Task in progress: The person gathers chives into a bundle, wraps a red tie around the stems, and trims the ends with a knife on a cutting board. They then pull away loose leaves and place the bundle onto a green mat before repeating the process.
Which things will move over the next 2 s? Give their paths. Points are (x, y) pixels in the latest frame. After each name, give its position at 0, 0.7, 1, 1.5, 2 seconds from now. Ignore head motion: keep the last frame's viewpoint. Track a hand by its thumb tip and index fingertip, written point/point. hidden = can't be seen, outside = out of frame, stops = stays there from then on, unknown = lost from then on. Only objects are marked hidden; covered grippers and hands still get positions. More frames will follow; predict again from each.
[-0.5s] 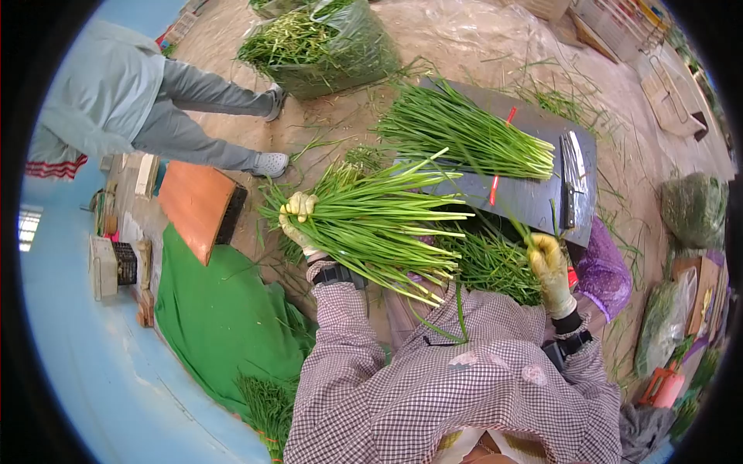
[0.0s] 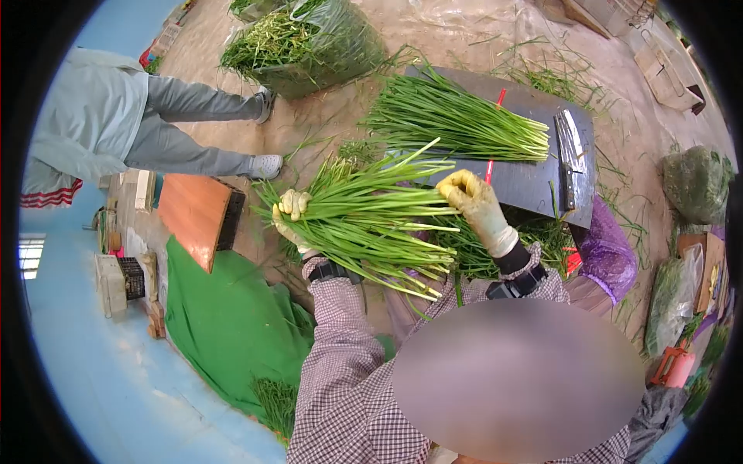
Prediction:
bunch of green chives: (366, 218) (360, 222) (360, 220) (345, 218) (341, 217)
left hand: (276, 204)/(285, 212) (271, 218)/(280, 223) (272, 219)/(280, 223) (254, 219)/(265, 218) (262, 216)/(271, 212)
right hand: (444, 187)/(440, 187) (458, 215)/(454, 209) (472, 229)/(473, 212) (383, 226)/(385, 227) (377, 206)/(375, 197)

